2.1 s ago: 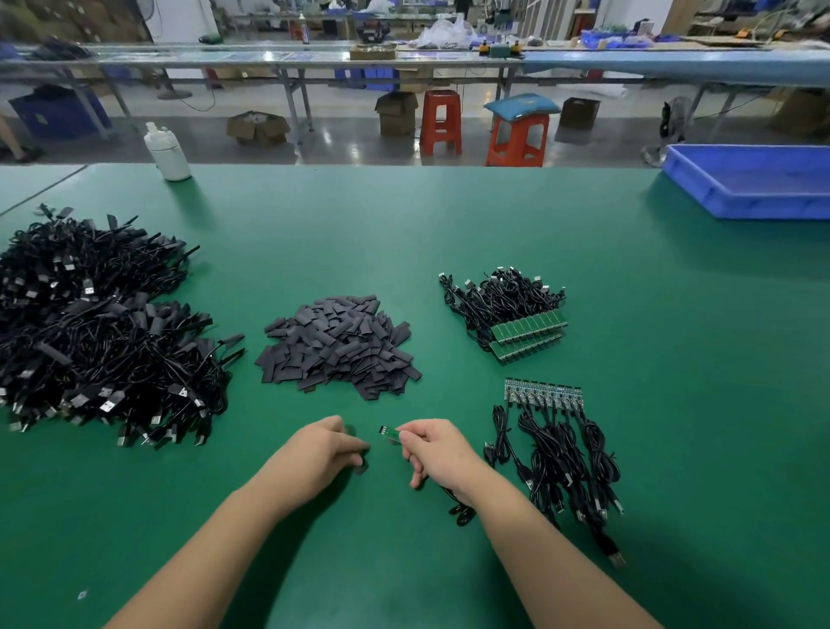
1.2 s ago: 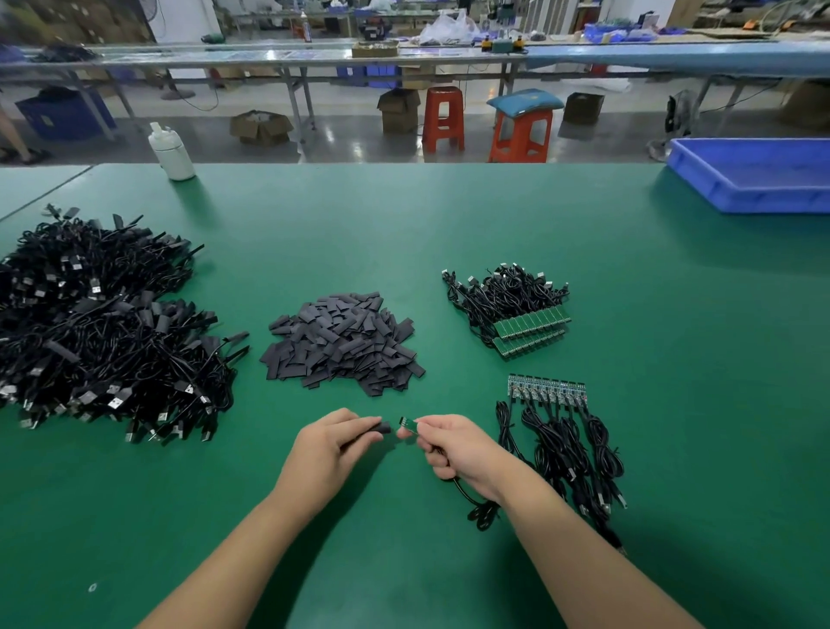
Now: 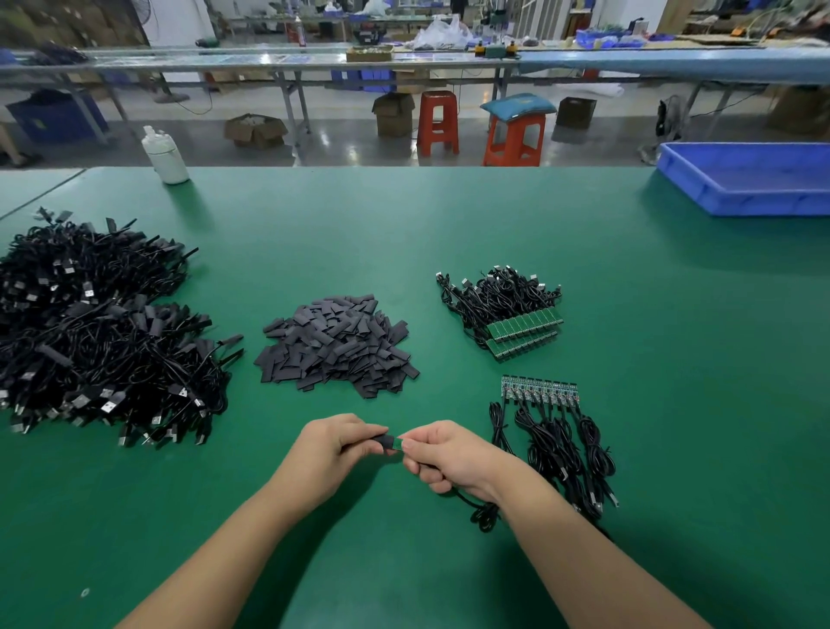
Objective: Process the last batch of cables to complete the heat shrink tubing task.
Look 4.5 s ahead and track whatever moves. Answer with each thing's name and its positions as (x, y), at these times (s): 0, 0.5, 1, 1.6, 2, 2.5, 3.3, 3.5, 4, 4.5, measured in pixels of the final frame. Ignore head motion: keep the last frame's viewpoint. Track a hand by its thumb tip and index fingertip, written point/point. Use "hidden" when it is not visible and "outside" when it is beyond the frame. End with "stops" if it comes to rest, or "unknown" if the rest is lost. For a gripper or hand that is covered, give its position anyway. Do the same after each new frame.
black USB cable with small circuit board: (482, 511) (475, 505) (484, 497) (489, 498) (468, 489) (355, 442) (366, 463) (364, 463) (367, 465) hidden
dark gray heat shrink sleeve: (385, 441) (386, 437) (388, 435) (402, 442) (399, 404) (436, 348) (429, 364) (427, 367) (432, 369) hidden
left hand: (381, 443)/(389, 432) (377, 436)/(376, 461) (388, 437)/(394, 426) (403, 448)/(415, 438) (401, 423)/(392, 382) (372, 407)/(384, 422) (384, 430)/(394, 447) (380, 430)/(391, 445) (386, 434)/(397, 449) (169, 355)/(116, 340)
right hand: (398, 444)/(391, 457) (396, 442)/(393, 436) (407, 431)/(396, 441) (414, 437)/(403, 426) (414, 412)/(411, 391) (429, 348)/(431, 323) (437, 351)/(425, 339) (434, 352)/(435, 338) (440, 355)/(437, 354) (528, 387)/(535, 372)

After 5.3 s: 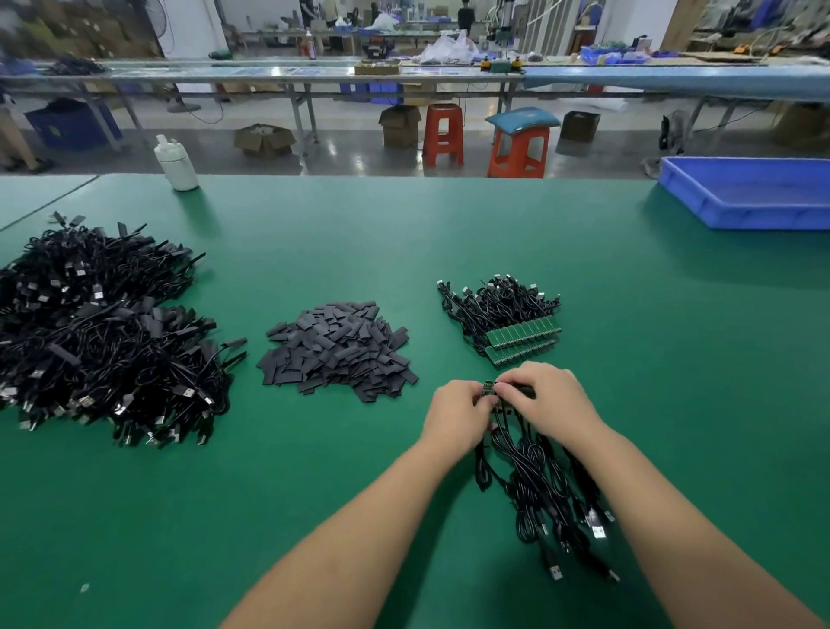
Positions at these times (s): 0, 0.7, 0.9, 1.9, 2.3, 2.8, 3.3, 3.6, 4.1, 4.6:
black USB cable with small circuit board: (482, 460) (471, 457) (445, 429) (445, 442) (448, 454) (457, 457) (460, 465) (462, 467) (456, 465) (447, 462)
bunch of black cables joined by a circuit board strip: (542, 476) (542, 486) (539, 486) (561, 465) stops
left hand: (490, 394)/(488, 413) (467, 384)/(459, 410) (447, 376)/(450, 394) (297, 370)/(300, 369) (405, 422)/(402, 402) (393, 421)/(398, 401) (393, 424)/(400, 406) (394, 429)/(400, 412) (407, 437)/(412, 419) (404, 432)/(415, 424)
right hand: (496, 381)/(491, 382) (499, 387)/(498, 390) (499, 370)/(498, 360) (427, 409)/(416, 405) (418, 416)/(410, 414) (426, 418)/(418, 415) (422, 425)/(415, 427) (425, 424)/(415, 427) (419, 423)/(408, 426) (424, 426)/(404, 427)

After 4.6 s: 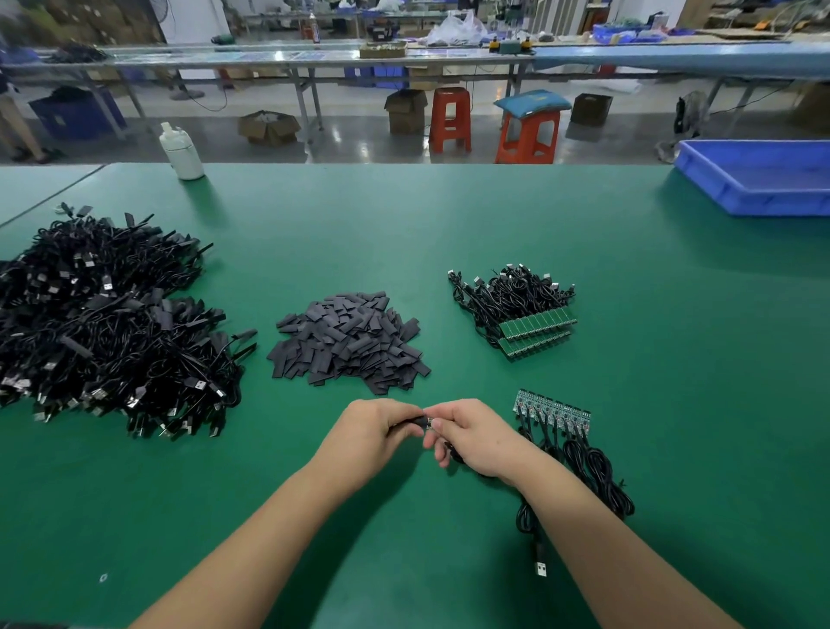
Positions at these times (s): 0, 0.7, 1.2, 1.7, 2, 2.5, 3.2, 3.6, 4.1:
black USB cable with small circuit board: (462, 457) (467, 462) (454, 452) (444, 455) (435, 398) hidden hidden hidden hidden
black USB cable with small circuit board: hidden hidden hidden hidden hidden (530, 493) (510, 498) (513, 500) (496, 434)
bunch of black cables joined by a circuit board strip: (578, 460) (578, 460) (578, 460) (578, 460) (578, 460) (567, 482) (543, 483) (549, 486) (563, 486)
dark gray heat shrink sleeve: (419, 421) (422, 429) (425, 424) (446, 375) (457, 347) hidden hidden hidden hidden
left hand: (418, 426)/(429, 418) (422, 431)/(429, 419) (422, 425)/(431, 420) (399, 427)/(432, 372) (432, 412)/(445, 414) (183, 357)/(142, 354) (490, 395)/(487, 410) (491, 389)/(487, 408) (462, 378)/(471, 388)
right hand: (438, 420)/(417, 420) (438, 421)/(420, 420) (437, 418)/(415, 421) (430, 414)/(418, 391) (448, 365)/(436, 354) (524, 396)/(541, 379) (497, 385)/(494, 386) (505, 379)/(497, 384) (532, 373)/(527, 374)

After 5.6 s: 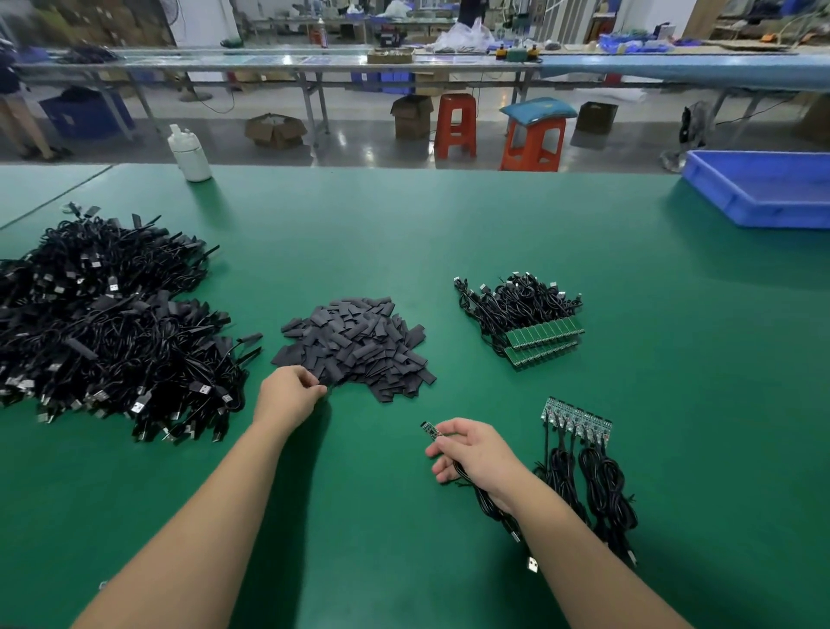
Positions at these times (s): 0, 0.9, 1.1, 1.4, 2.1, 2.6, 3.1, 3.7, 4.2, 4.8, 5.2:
black USB cable with small circuit board: (490, 503) (493, 483) (494, 484) (495, 486) (485, 495) (477, 487) (476, 488) (434, 430) (439, 461) hidden hidden
bunch of black cables joined by a circuit board strip: (586, 475) (586, 475) (586, 475) (586, 475) (586, 475) (586, 475) (586, 475) (586, 475) (586, 475) (586, 475) (582, 502)
dark gray heat shrink sleeve: hidden (407, 426) (409, 424) (409, 427) (418, 442) (416, 432) (425, 432) (426, 429) hidden hidden hidden
left hand: (323, 388)/(316, 391) (404, 430)/(410, 416) (405, 429)/(412, 414) (408, 429)/(411, 411) (423, 448)/(428, 440) (416, 439)/(424, 420) (405, 442)/(424, 428) (423, 435)/(429, 421) (399, 443)/(431, 397) (315, 379)/(318, 373) (162, 368)/(131, 326)
right hand: (440, 444)/(436, 432) (438, 428)/(426, 423) (438, 427)/(424, 422) (439, 430)/(424, 429) (431, 441)/(423, 411) (432, 430)/(425, 450) (432, 428)/(421, 444) (443, 424)/(434, 413) (432, 432)/(420, 416) (498, 399)/(507, 378) (566, 413)/(568, 404)

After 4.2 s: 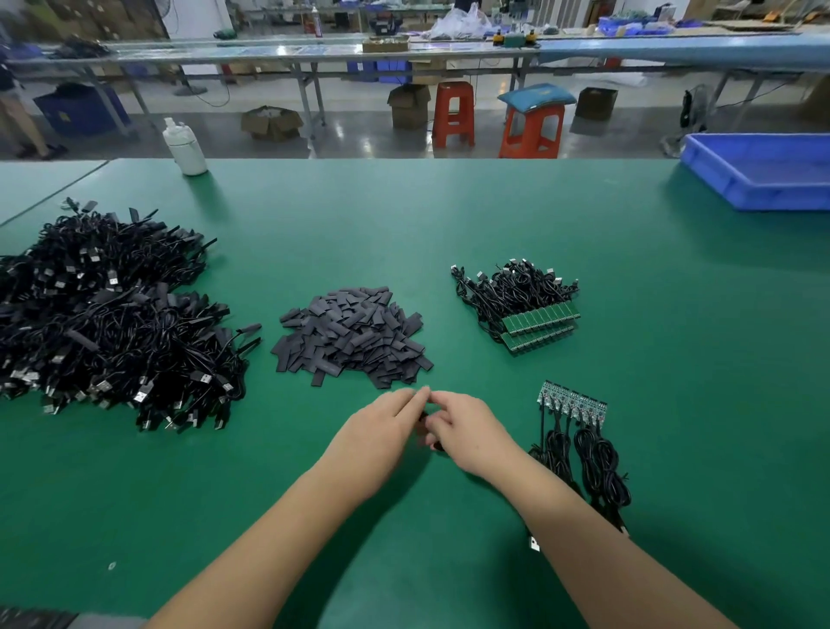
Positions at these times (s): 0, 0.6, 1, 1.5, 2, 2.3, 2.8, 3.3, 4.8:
black USB cable with small circuit board: hidden hidden (532, 481) (496, 506) (500, 508) (497, 504) (473, 483) (477, 501) (491, 508)
bunch of black cables joined by a circuit board strip: (582, 451) (582, 451) (576, 481) (529, 483) (532, 488) (539, 489) (563, 452) stops
dark gray heat shrink sleeve: hidden hidden hidden hidden hidden hidden hidden (299, 372) (405, 419)
left hand: (397, 427)/(427, 381) (313, 366)/(315, 360) (163, 359)/(131, 317) (483, 404)/(472, 376) (474, 404)/(483, 416) (464, 397)/(475, 406) (423, 385)/(425, 375) (316, 376)/(299, 382) (399, 426)/(406, 412)
right hand: (429, 416)/(417, 401) (494, 383)/(503, 363) (562, 396)/(563, 387) (481, 389)/(476, 392) (484, 387)/(482, 394) (493, 382)/(494, 390) (428, 392)/(416, 394) (441, 421)/(433, 409) (432, 419)/(422, 418)

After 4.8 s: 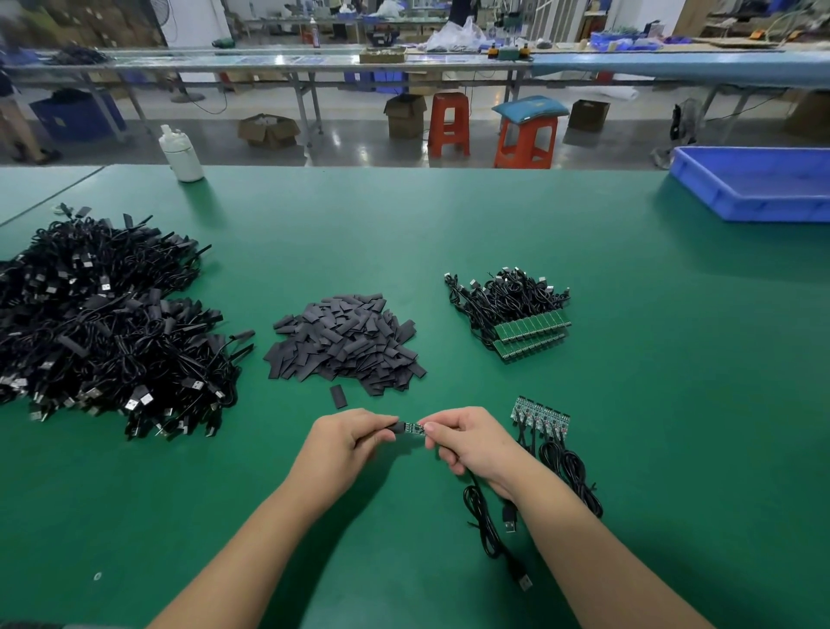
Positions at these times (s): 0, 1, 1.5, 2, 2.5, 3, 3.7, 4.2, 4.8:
black USB cable with small circuit board: (482, 516) (486, 521) (494, 512) (487, 512) (488, 516) (338, 472) hidden hidden hidden
bunch of black cables joined by a circuit board strip: (555, 458) (555, 458) (555, 458) (555, 458) (555, 458) (555, 458) (534, 486) (528, 490) (523, 496)
dark gray heat shrink sleeve: (397, 427) (397, 433) (402, 441) (409, 437) (415, 438) hidden hidden hidden hidden
left hand: (392, 434)/(399, 420) (392, 435)/(399, 420) (399, 442)/(410, 432) (405, 442)/(416, 426) (403, 446)/(421, 414) (375, 403)/(377, 410) (342, 371)/(346, 355) (471, 404)/(460, 425) (478, 402)/(470, 429)
right hand: (425, 426)/(414, 425) (423, 431)/(414, 436) (422, 433)/(411, 439) (427, 432)/(413, 424) (424, 431)/(419, 399) (451, 388)/(451, 377) (498, 396)/(493, 396) (480, 392)/(477, 393) (492, 390)/(487, 397)

